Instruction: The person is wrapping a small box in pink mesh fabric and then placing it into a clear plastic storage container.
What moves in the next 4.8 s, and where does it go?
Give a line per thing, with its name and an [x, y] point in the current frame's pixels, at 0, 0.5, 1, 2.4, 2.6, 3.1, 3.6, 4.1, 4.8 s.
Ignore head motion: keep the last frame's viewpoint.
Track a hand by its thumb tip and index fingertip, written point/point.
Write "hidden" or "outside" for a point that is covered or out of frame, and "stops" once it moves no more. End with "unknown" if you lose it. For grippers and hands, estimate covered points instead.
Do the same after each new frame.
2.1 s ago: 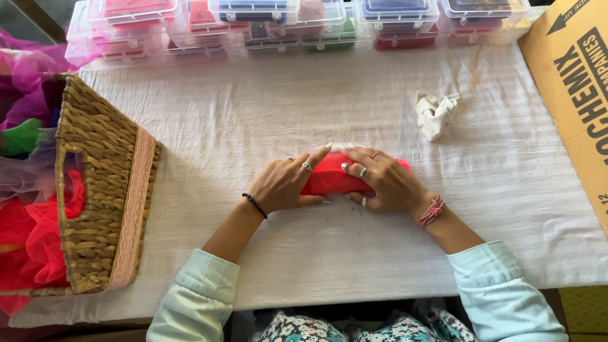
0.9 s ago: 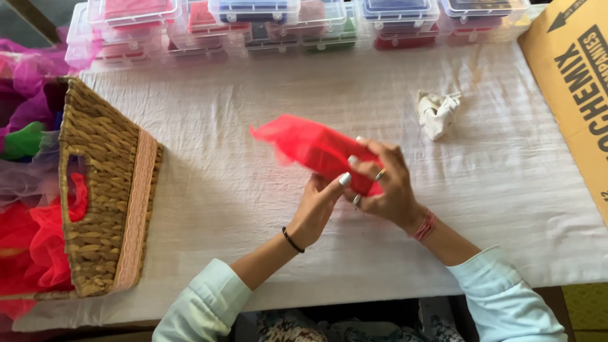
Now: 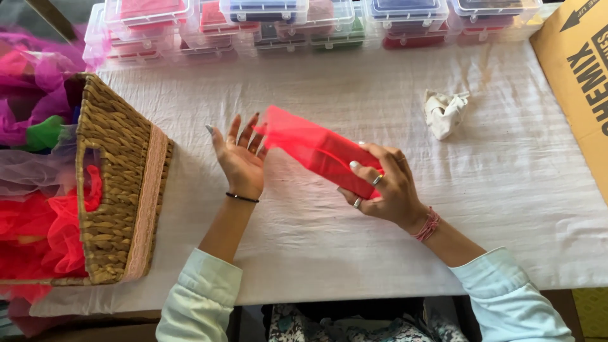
small box wrapped in pink-red mesh: [333, 158] [327, 165] [331, 161] [339, 178] stops
left hand: [218, 128]/[242, 115] [261, 132]/[271, 131] [302, 149]/[328, 141] [316, 170]/[328, 155] [321, 168]/[327, 153] [327, 171]/[333, 155] [332, 172]/[341, 163] [346, 187]/[347, 170] [345, 188]/[345, 168]
right hand: [340, 189]/[353, 166] [341, 197]/[351, 172] [341, 189]/[352, 166] [341, 197]/[345, 172] [340, 197]/[343, 171] [342, 198]/[347, 173] [347, 200]/[348, 173] [362, 194]/[363, 156] [426, 175]/[418, 175]

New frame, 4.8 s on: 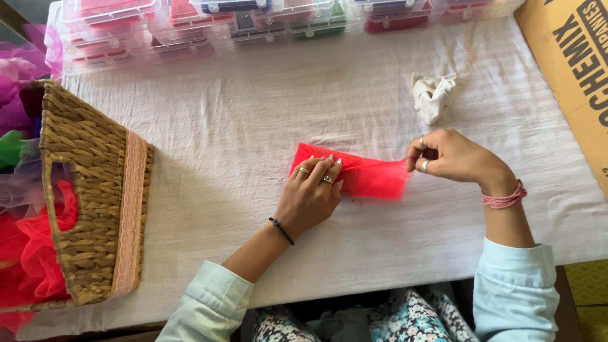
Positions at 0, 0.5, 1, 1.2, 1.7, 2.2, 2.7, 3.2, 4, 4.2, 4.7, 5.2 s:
left hand: [338, 183]/[337, 162] [338, 184]/[337, 164] [338, 184]/[341, 162] [337, 184]/[343, 162] [337, 192]/[339, 170] [338, 185]/[335, 175] [320, 178]/[317, 158] [333, 172]/[329, 164] [302, 162]/[302, 140] [301, 160]/[296, 146] [310, 156]/[293, 143] [320, 178]/[328, 158]
right hand: [419, 164]/[410, 164] [368, 201]/[362, 165] [380, 185]/[373, 178] [373, 180]/[368, 173] [350, 169]/[343, 158] [341, 162]/[338, 152] [333, 165]/[333, 155] [356, 167]/[350, 154] [334, 193]/[330, 173] [332, 198]/[329, 170] [337, 195]/[333, 168] [349, 185]/[344, 161]

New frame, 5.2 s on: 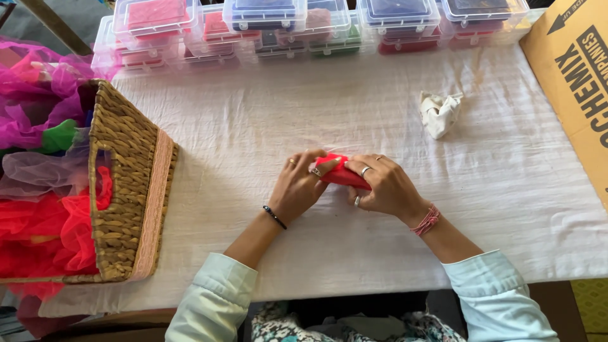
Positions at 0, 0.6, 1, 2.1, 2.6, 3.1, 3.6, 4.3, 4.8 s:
small box wrapped in pink-red mesh: [342, 172] [343, 173] [342, 172] [345, 174] [340, 173] [339, 174] [340, 175] [334, 169] [335, 130]
left hand: [326, 178]/[334, 159] [330, 184]/[337, 153] [328, 185]/[343, 156] [334, 188]/[339, 167] [333, 174]/[323, 157] [327, 170]/[318, 155] [330, 173]/[316, 154] [319, 161]/[303, 139] [334, 181]/[316, 142]
right hand: [353, 186]/[348, 163] [354, 193]/[348, 167] [354, 192]/[346, 166] [349, 186]/[354, 166] [351, 177]/[351, 156] [349, 172]/[349, 154] [348, 174]/[334, 155] [341, 193]/[328, 152] [341, 151]/[332, 116]

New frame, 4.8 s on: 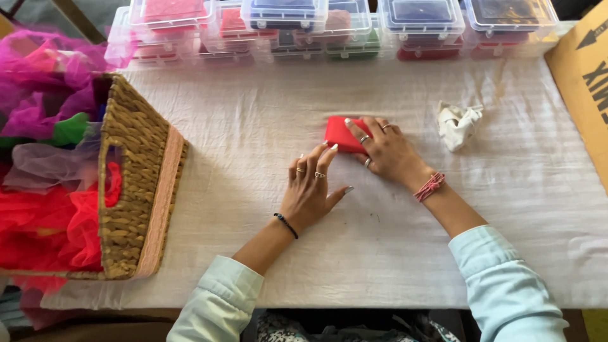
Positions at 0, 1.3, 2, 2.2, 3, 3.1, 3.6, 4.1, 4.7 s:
white wiping cloth: [458, 125] [458, 125] [458, 125] [458, 125] [458, 125] [458, 125] [458, 125] [458, 125] [407, 106]
clear plastic container with hinged lid: hidden hidden hidden hidden hidden hidden [433, 128] [396, 144] [384, 151]
left hand: [347, 188]/[331, 147] [346, 178]/[319, 137] outside outside [127, 272]/[85, 168] [256, 183]/[263, 78] [383, 158]/[408, 108] [370, 186]/[339, 133] [366, 183]/[341, 134]

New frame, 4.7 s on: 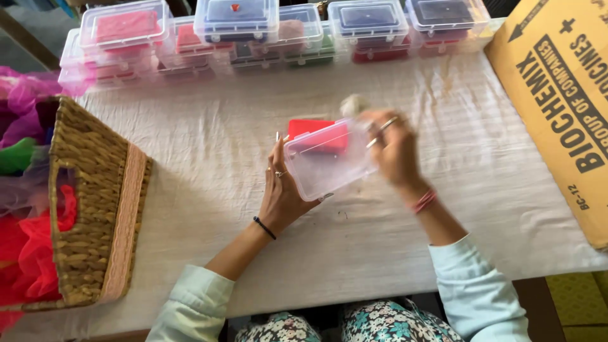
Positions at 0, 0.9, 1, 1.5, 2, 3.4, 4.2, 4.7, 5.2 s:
white wiping cloth: [357, 109] [333, 123] [329, 124] [348, 129] [351, 128] [294, 166] [344, 132] [347, 124] [331, 128]
clear plastic container with hinged lid: [332, 159] [322, 160] [321, 159] [326, 160] [326, 161] [316, 149] [302, 149] [311, 159] [321, 170]
left hand: [328, 189]/[293, 144] [328, 191]/[281, 140] [329, 191]/[278, 139] [327, 192]/[283, 139] [328, 192]/[284, 141] [326, 183]/[281, 142] [318, 180]/[257, 133] [326, 193]/[273, 141] [329, 201]/[283, 139]
right hand: [369, 133]/[361, 120] [352, 151]/[337, 136] [351, 158]/[345, 147] [343, 154]/[353, 146] [349, 146]/[351, 135] [324, 185]/[303, 175] [341, 163]/[331, 142] [350, 157]/[335, 141] [345, 158]/[326, 138]

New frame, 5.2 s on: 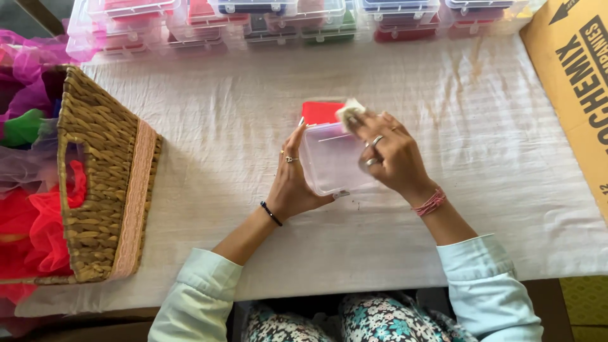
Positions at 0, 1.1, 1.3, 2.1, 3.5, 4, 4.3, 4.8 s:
white wiping cloth: [351, 115] [331, 118] [368, 105] [350, 117] [375, 125] [446, 95] [399, 115] [387, 102]
clear plastic container with hinged lid: [344, 158] [348, 154] [345, 154] [324, 122] [326, 138] [372, 169] [372, 163] [369, 162]
left hand: [344, 191]/[302, 123] [343, 190]/[302, 126] [347, 190]/[305, 128] [316, 153]/[277, 124] [324, 166]/[289, 131] [349, 221]/[337, 155] [350, 220]/[328, 142] [349, 221]/[333, 147]
right hand: [365, 147]/[347, 125] [354, 159]/[331, 142] [386, 135]/[374, 108] [346, 153]/[326, 142] [369, 152]/[356, 140] [441, 113]/[446, 99] [382, 141]/[374, 128] [385, 135]/[368, 116]

